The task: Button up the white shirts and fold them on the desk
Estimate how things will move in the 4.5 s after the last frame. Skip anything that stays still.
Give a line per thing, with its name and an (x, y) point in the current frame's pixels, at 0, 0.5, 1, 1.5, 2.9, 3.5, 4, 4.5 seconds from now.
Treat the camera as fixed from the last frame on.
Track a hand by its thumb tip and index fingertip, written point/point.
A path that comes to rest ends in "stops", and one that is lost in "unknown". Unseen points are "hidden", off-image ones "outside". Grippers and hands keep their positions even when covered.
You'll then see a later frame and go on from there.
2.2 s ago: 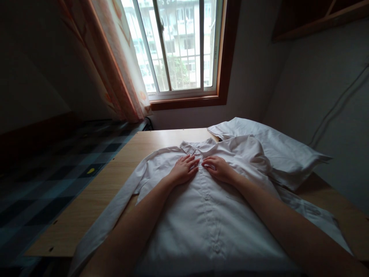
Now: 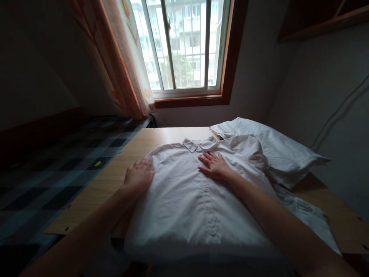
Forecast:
left hand: (153, 172)/(150, 161) (122, 202)/(121, 205) (159, 150)/(166, 157) (186, 162)/(188, 162) (161, 153)/(161, 149) stops

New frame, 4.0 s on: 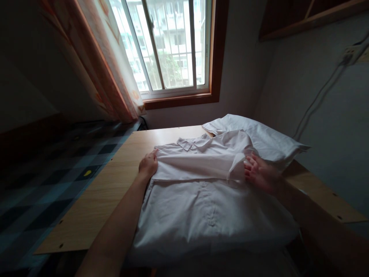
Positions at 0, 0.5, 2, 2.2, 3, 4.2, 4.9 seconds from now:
left hand: (155, 157)/(157, 150) (156, 156)/(157, 150) (145, 179)/(151, 168) (141, 180)/(147, 170) (141, 186)/(146, 188) (164, 152)/(158, 146) (183, 170)/(181, 161)
right hand: (252, 153)/(237, 156) (229, 177)/(232, 160) (269, 187)/(265, 183) (271, 191)/(266, 187) (267, 213)/(258, 205) (264, 212)/(256, 205) (266, 212)/(254, 204)

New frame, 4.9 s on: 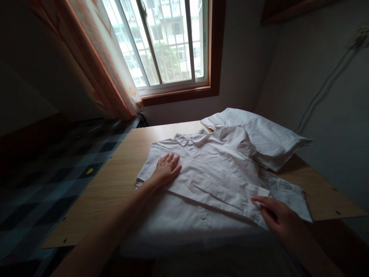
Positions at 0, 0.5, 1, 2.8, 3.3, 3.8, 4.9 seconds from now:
left hand: (181, 167)/(179, 157) (233, 198)/(232, 178) (218, 184)/(220, 168) unknown
right hand: (262, 208)/(251, 200) (262, 208)/(251, 200) (265, 202)/(258, 196) (252, 140)/(250, 137) (257, 170)/(256, 169) (272, 160)/(271, 161) (184, 210)/(170, 224)

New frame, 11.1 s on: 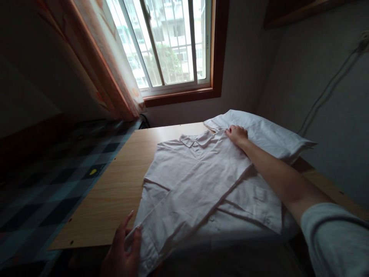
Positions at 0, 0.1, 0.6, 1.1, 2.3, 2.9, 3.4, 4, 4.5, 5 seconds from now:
white button-up shirt: (206, 190) (206, 190) (207, 187) (207, 185) (208, 187) (208, 186) (208, 187) (206, 187) (204, 186) (195, 158)
left hand: (139, 229)/(132, 216) (138, 229)/(132, 216) (141, 224)/(133, 213) (180, 213)/(179, 197) (182, 214)/(180, 196) (181, 215)/(180, 197) (169, 165)/(168, 157) (164, 150)/(168, 139) (160, 143)/(161, 144) (137, 102)/(133, 104)
right hand: (225, 130)/(229, 132) (227, 128)/(229, 131) (227, 128)/(230, 126) (184, 209)/(177, 190) (218, 152)/(218, 144) (223, 142)/(225, 131) (228, 138)/(232, 130) (230, 140)/(225, 138) (227, 124)/(226, 126) (225, 79)/(225, 83)

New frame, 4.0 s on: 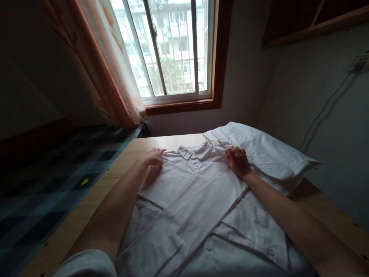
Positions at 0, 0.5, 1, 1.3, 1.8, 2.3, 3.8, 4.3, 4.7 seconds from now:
white button-up shirt: (203, 208) (200, 207) (191, 175) (190, 182) (189, 197) (190, 199) (193, 208) (190, 202) (188, 204)
left hand: (161, 163)/(165, 151) (157, 156)/(157, 157) (135, 116)/(131, 116) (133, 143)/(135, 141) (120, 218)/(139, 207) (152, 224)/(165, 214) (165, 254)/(173, 239) (154, 237)/(166, 224) (160, 236)/(174, 224)
right hand: (229, 156)/(225, 153) (227, 139)/(226, 140) (225, 96)/(225, 99) (231, 128)/(232, 129) (251, 192)/(244, 190) (242, 203)/(228, 198) (238, 216)/(227, 214) (234, 213)/(218, 211) (229, 217)/(218, 214)

